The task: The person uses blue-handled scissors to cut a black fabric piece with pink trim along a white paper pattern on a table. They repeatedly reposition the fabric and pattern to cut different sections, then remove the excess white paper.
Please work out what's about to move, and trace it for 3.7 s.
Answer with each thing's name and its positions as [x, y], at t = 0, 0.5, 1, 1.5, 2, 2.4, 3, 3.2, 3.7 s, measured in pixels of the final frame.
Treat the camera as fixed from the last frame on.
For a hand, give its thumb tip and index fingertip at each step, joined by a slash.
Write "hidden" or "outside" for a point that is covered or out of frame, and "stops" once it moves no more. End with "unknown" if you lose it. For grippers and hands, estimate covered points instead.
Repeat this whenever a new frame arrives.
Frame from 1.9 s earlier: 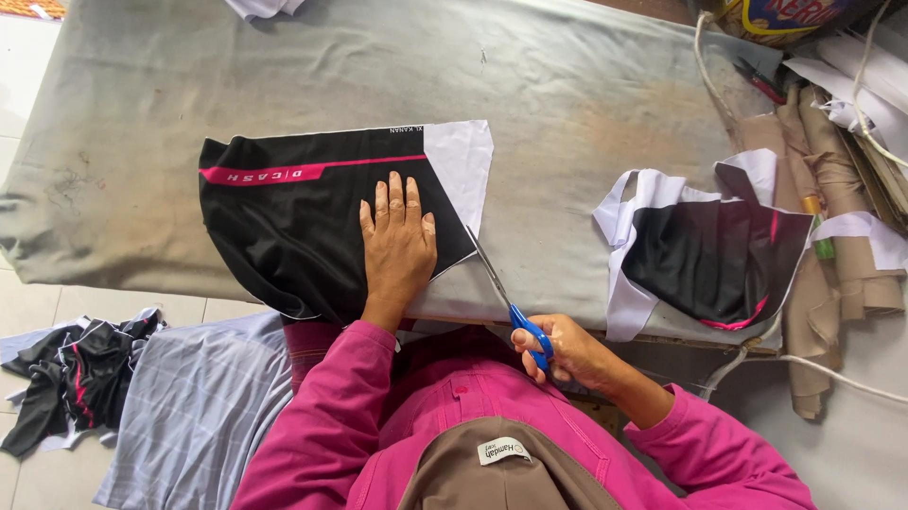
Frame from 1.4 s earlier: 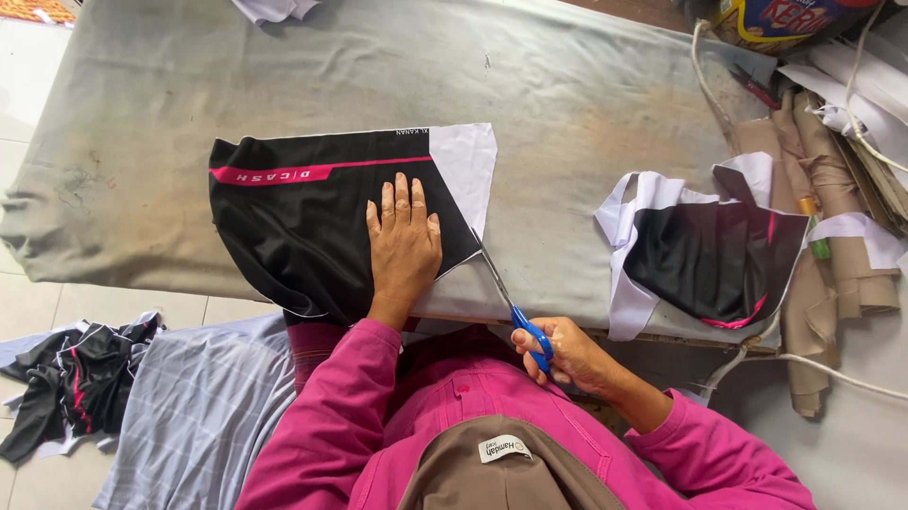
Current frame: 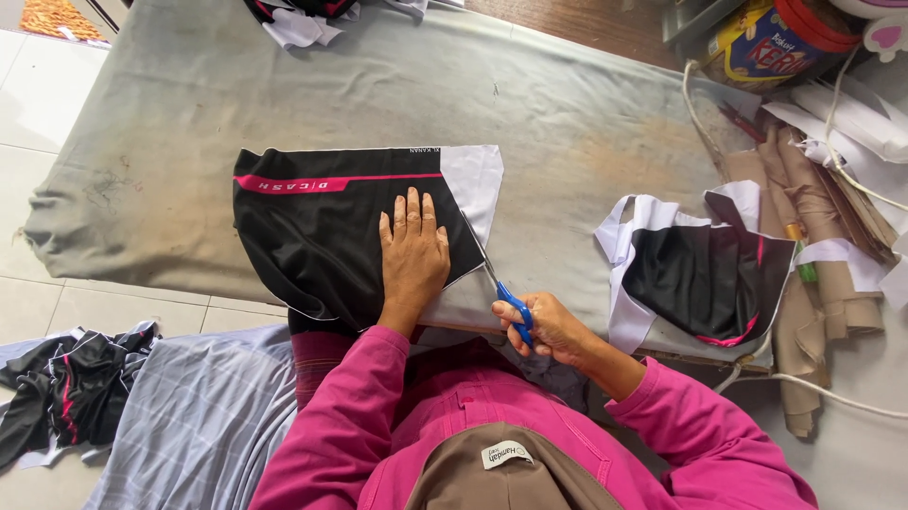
blue-handled scissors: [501, 288] [490, 272] [485, 259] [477, 247] [472, 242] [457, 238] [439, 226] [437, 225] [491, 196]
left hand: [439, 229]/[428, 196] [440, 229]/[428, 195] [441, 231]/[427, 197] [441, 232]/[427, 197] [441, 232]/[426, 197] [425, 222]/[419, 194] [404, 215]/[416, 193] [403, 215]/[416, 194] [414, 218]/[416, 197]
right hand: [494, 303]/[506, 323] [485, 284]/[495, 308] [481, 271]/[489, 295] [472, 257]/[481, 281] [463, 250]/[473, 275] [449, 242]/[454, 268] [425, 221]/[426, 252] [422, 219]/[423, 249] [473, 203]/[474, 216]

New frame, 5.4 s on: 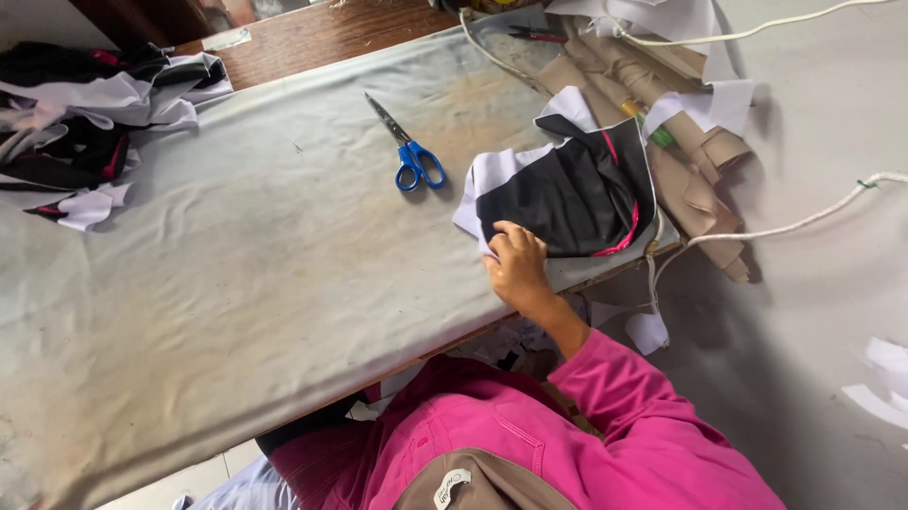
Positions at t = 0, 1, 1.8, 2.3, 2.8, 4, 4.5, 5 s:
blue-handled scissors: [406, 144] [466, 111] [510, 110] [510, 110] [510, 110] [488, 325] [470, 335] [478, 326]
black pink-striped fabric with white border: [565, 191] [320, 326] [310, 197] [301, 194] [293, 254] [277, 238] stops
right hand: [483, 262]/[493, 251] [464, 140]/[461, 120] [448, 119]/[453, 123] [415, 262]/[402, 255] [469, 176]/[475, 154] [517, 353]/[513, 352] [490, 350]/[494, 373] [495, 340]/[501, 361]

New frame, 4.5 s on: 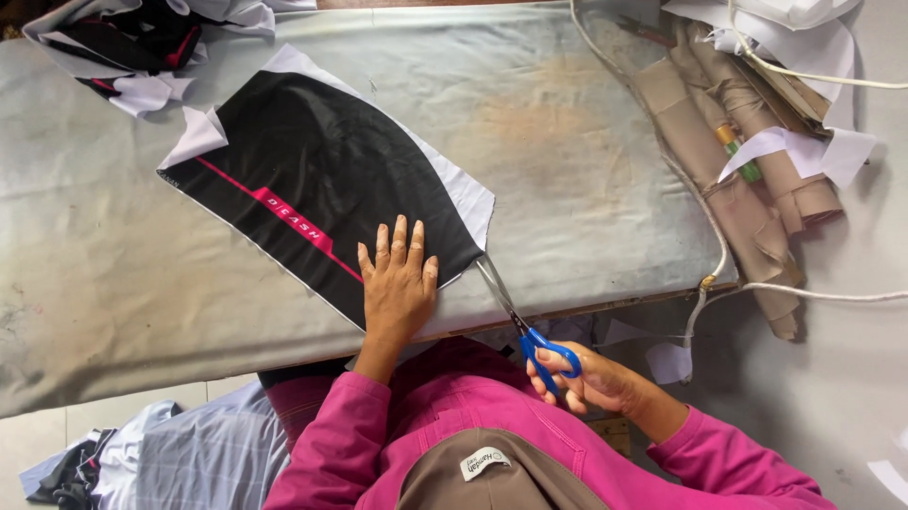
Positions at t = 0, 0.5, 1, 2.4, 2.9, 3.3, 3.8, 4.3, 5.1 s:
blue-handled scissors: [525, 331] [534, 324] [523, 314] [512, 301] [502, 293] [493, 290] [488, 292] [490, 286] [475, 261]
right hand: [536, 351]/[530, 373] [543, 341]/[539, 363] [524, 329]/[530, 348] [512, 315]/[523, 334] [500, 304]/[512, 323] [492, 298]/[504, 321] [489, 302]/[503, 322] [489, 296]/[503, 315] [473, 270]/[486, 292]

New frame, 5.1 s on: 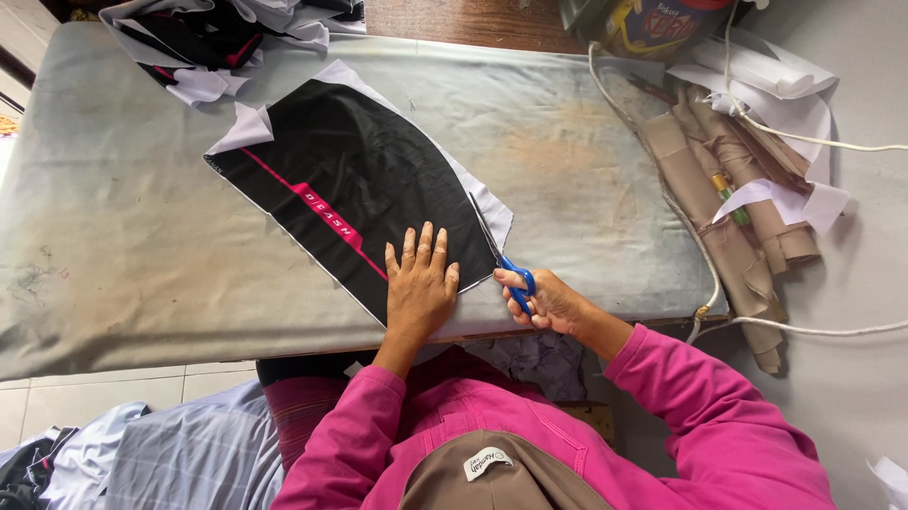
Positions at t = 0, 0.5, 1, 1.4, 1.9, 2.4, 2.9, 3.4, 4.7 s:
blue-handled scissors: [502, 259] [498, 251] [495, 243] [499, 243] [496, 234] [494, 225] [490, 214] [485, 205] [582, 161]
left hand: [455, 265]/[445, 232] [455, 266]/[446, 232] [454, 266]/[445, 231] [454, 265]/[444, 231] [454, 265]/[444, 232] [454, 266]/[444, 232] [454, 266]/[444, 232] [454, 267]/[444, 233] [452, 276]/[447, 274]
right hand: [495, 271]/[504, 294] [490, 262]/[502, 285] [487, 253]/[500, 275] [492, 254]/[506, 271] [489, 245]/[504, 262] [485, 237]/[502, 251] [481, 228]/[501, 241] [478, 219]/[500, 232] [520, 208]/[527, 197]

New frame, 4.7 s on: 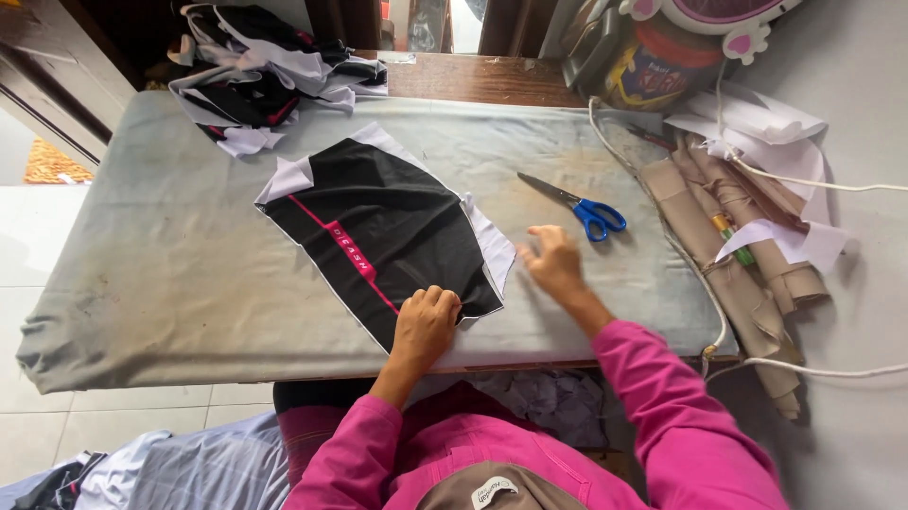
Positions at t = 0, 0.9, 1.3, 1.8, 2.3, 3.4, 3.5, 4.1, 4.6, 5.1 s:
blue-handled scissors: [577, 204] [577, 204] [577, 204] [577, 204] [577, 204] [577, 204] [577, 204] [586, 278] [601, 339] [595, 339]
black pink-striped fabric with white border: [390, 229] [441, 308] [434, 293] [425, 294] [435, 297] [423, 302] [427, 300] [417, 280] stops
left hand: [457, 309]/[453, 306] [532, 437]/[529, 430] [375, 266]/[364, 265] [294, 237]/[291, 236] [399, 247]/[380, 220] [341, 165]/[330, 149] [354, 184]/[349, 164] [495, 298]/[477, 266] stops
right hand: [524, 246]/[531, 236] [595, 350]/[588, 342] [586, 317]/[585, 310] [566, 293]/[572, 292] [601, 220]/[608, 208] [598, 233]/[601, 219] [598, 235]/[603, 220] [595, 316]/[593, 321] [601, 381]/[619, 392] [596, 381]/[615, 387]

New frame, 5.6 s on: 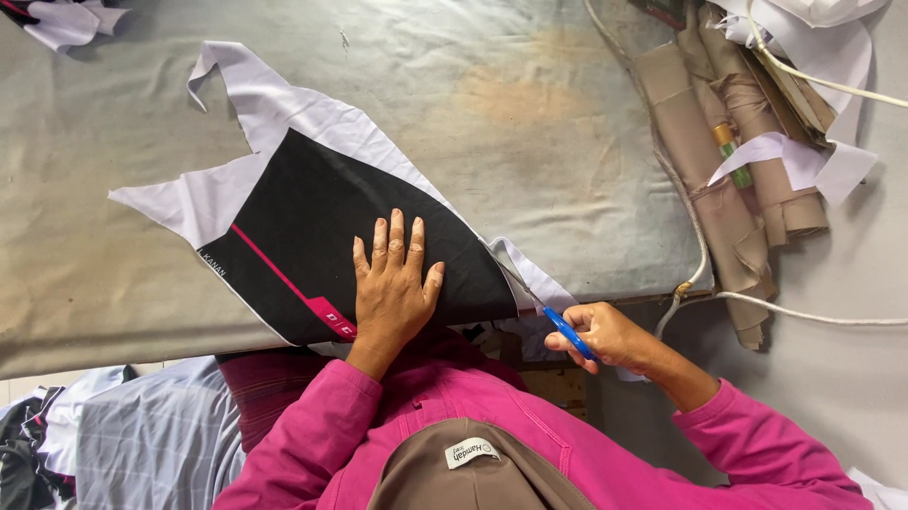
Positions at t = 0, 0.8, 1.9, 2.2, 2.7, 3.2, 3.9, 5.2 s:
blue-handled scissors: [548, 312] [541, 306] [524, 287] [522, 284] [517, 273] [511, 265] [505, 255] [483, 233]
right hand: [544, 345]/[568, 350] [534, 335]/[560, 340] [518, 314]/[545, 317] [517, 311]/[545, 315] [515, 301]/[544, 302] [510, 293]/[539, 292] [506, 285]/[535, 282] [486, 263]/[519, 256]

